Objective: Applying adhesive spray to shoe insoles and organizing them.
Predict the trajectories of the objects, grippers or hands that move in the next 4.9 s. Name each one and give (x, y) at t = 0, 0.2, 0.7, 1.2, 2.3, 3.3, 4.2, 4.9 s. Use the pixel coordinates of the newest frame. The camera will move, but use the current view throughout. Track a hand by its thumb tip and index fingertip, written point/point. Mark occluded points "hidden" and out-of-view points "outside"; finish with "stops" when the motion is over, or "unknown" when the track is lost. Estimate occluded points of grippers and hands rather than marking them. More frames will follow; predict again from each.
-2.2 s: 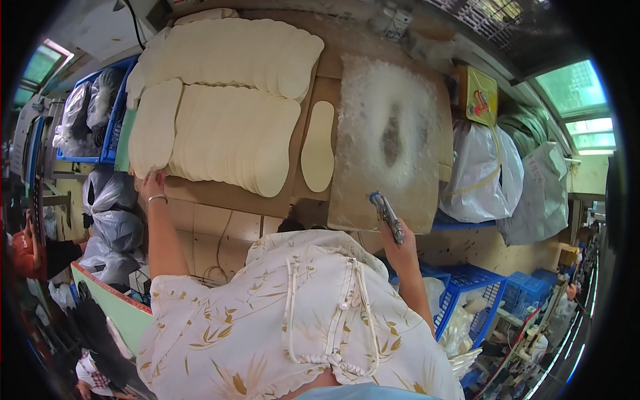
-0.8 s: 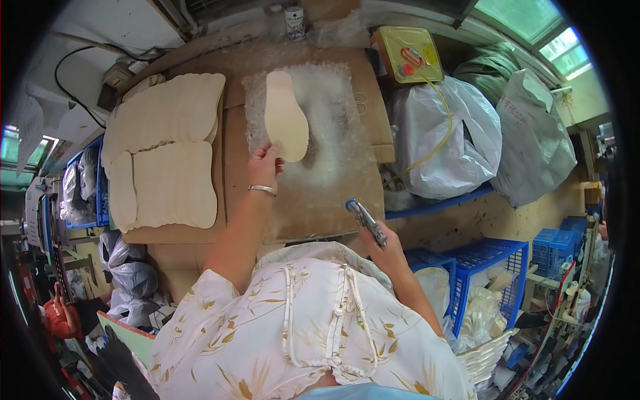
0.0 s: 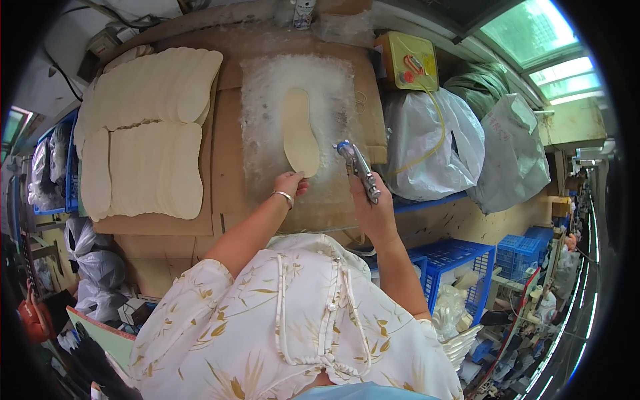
metal spray gun: (359, 168) (357, 167) (356, 169) (359, 172) (363, 175) (355, 198) (352, 216) (350, 224)
left hand: (303, 172)/(303, 176) (304, 173)/(304, 177) (302, 174)/(302, 177) (302, 174)/(302, 178) (301, 175)/(303, 178) (301, 177)/(303, 180) (299, 177)/(302, 179) (298, 185)/(298, 177)
right hand: (352, 182)/(357, 183) (350, 178)/(356, 181) (352, 180)/(356, 181) (352, 185)/(355, 184) (357, 189)/(362, 188) (353, 212)/(359, 210) (351, 229)/(357, 225) (347, 239)/(354, 235)

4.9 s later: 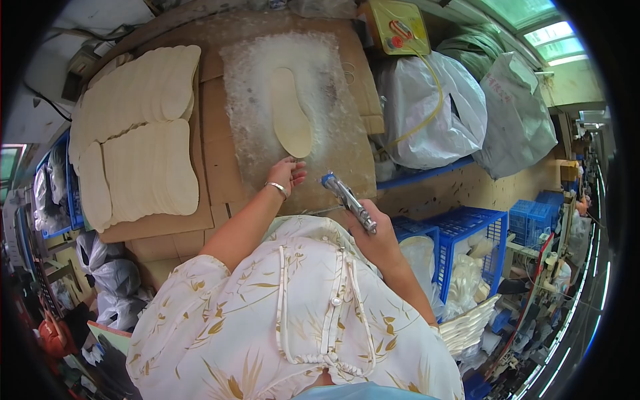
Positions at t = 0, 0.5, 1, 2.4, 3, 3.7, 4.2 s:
metal spray gun: (348, 200) (354, 205) (358, 206) (374, 169) (308, 170) (333, 165) (382, 127)
cream shoe insole: (290, 113) (290, 113) (290, 113) (279, 106) (100, 158) (98, 189) (102, 180)
left hand: (294, 165)/(294, 157) (295, 169)/(295, 158) (293, 170)/(293, 159) (262, 135)/(263, 132) (99, 192)/(98, 187) (106, 223)/(109, 221) (135, 199)/(132, 198)
right hand: (346, 216)/(353, 211) (352, 218)/(359, 216) (354, 218)/(359, 217) (367, 184)/(363, 184) (307, 180)/(309, 181) (329, 177)/(330, 177) (387, 123)/(383, 133)

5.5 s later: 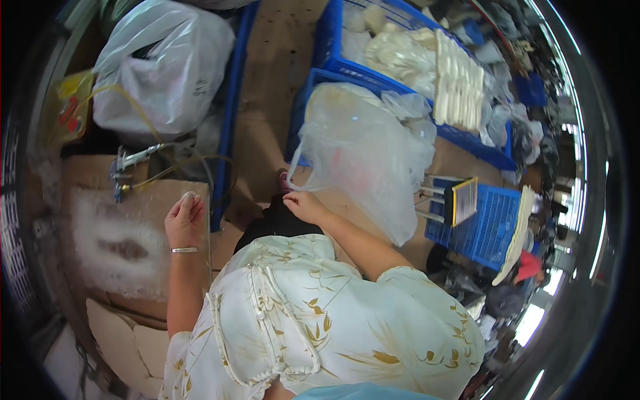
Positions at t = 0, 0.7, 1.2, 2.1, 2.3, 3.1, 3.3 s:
translucent plastic bag with red print: (362, 155) (377, 140) (376, 145) (363, 138) (363, 138) (363, 138) (360, 143)
left hand: (189, 196)/(191, 195) (287, 149)/(285, 157) (334, 139)/(336, 141) (327, 155)/(320, 151) (316, 163)/(307, 159) (275, 152)/(274, 144) (273, 152)/(270, 146)
right hand: (286, 202)/(285, 199) (422, 98)/(433, 87) (382, 130)/(380, 124) (325, 147)/(317, 143) (315, 153)/(311, 152) (305, 135)/(304, 127) (304, 147)/(302, 144)

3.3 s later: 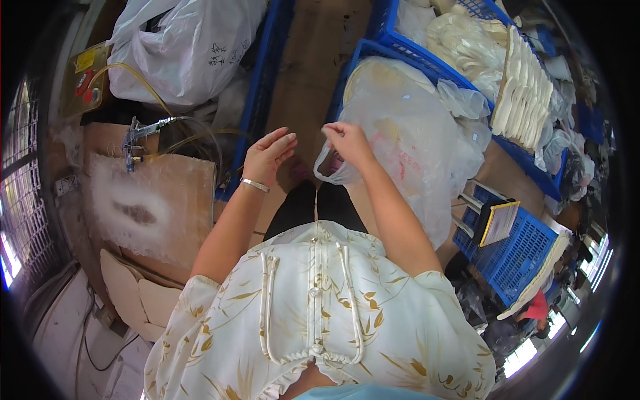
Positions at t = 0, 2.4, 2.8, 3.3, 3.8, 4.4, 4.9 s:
translucent plastic bag with red print: (395, 140) (410, 139) (417, 127) (427, 108) (413, 101) (410, 108) (399, 118)
stack of cream insoles: (411, 120) (411, 120) (411, 120) (377, 92) (376, 91) (392, 98) (425, 138)
left hand: (285, 139)/(285, 129) (353, 127)/(342, 111) (384, 53)/(384, 64) (393, 48)/(396, 57) (392, 47)/(394, 58) (388, 53)/(387, 59) (360, 91)/(350, 73)
right hand: (326, 135)/(326, 130) (385, 154)/(387, 159) (414, 66)/(415, 71) (372, 96)/(398, 87) (371, 85)/(398, 75) (402, 106)/(423, 102) (410, 166)/(431, 127)

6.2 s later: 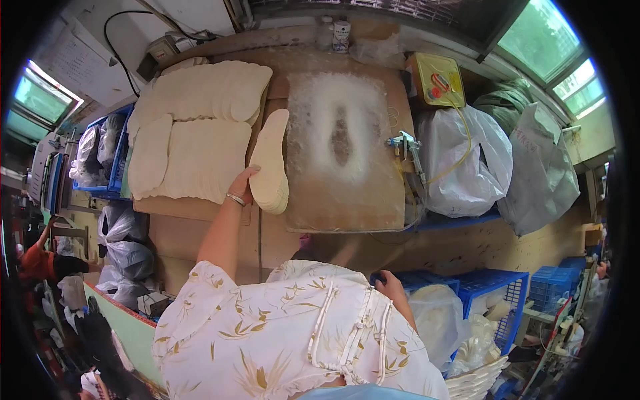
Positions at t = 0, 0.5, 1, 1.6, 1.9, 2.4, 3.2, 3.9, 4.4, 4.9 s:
metal spray gun: (407, 147) (407, 147) (406, 147) (416, 148) (450, 178) (439, 151) (371, 124) (377, 127) (370, 128) (378, 130)
cream shoe insole: hidden hidden (273, 149) (324, 131) (341, 123) stops
left hand: (258, 170)/(267, 165) (265, 177)/(254, 172) (261, 181)/(248, 169) (299, 151)/(295, 148) (324, 136)/(319, 135) (341, 167)/(343, 171) (338, 174)/(342, 179) stops
right hand: (376, 282)/(383, 271) (380, 255)/(384, 247) (407, 163)/(418, 157) (419, 161)/(426, 161) (450, 190)/(447, 187) (436, 167)/(429, 170) (369, 136)/(375, 146) (373, 138)/(377, 147) (365, 139)/(370, 146) (373, 141)/(377, 148)

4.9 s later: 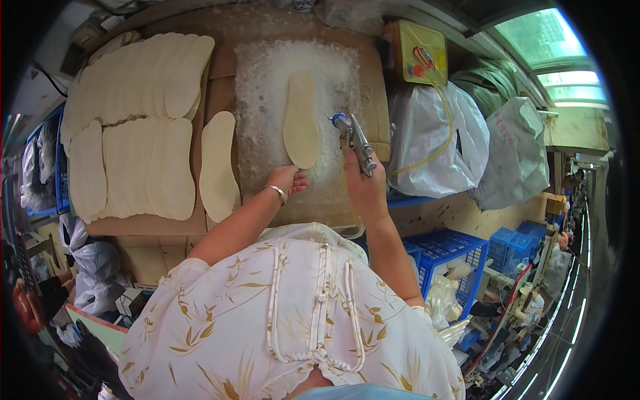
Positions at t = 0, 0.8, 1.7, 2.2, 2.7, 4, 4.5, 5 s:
metal spray gun: (356, 141) (350, 154) (348, 165) (347, 174) (340, 190) (339, 214) (341, 225) (339, 231)
left hand: (297, 166)/(301, 169) (296, 168)/(300, 169) (296, 169)/(299, 170) (295, 169)/(298, 170) (295, 168)/(298, 169) (295, 181)/(298, 180) (293, 186)/(296, 182) (290, 185)/(293, 180)
right hand: (347, 153)/(351, 158) (345, 164)/(350, 170) (343, 176)/(349, 179) (342, 188)/(345, 190) (339, 203)/(345, 203) (335, 229)/(343, 227) (336, 239)/(343, 237) (334, 244)/(343, 243)

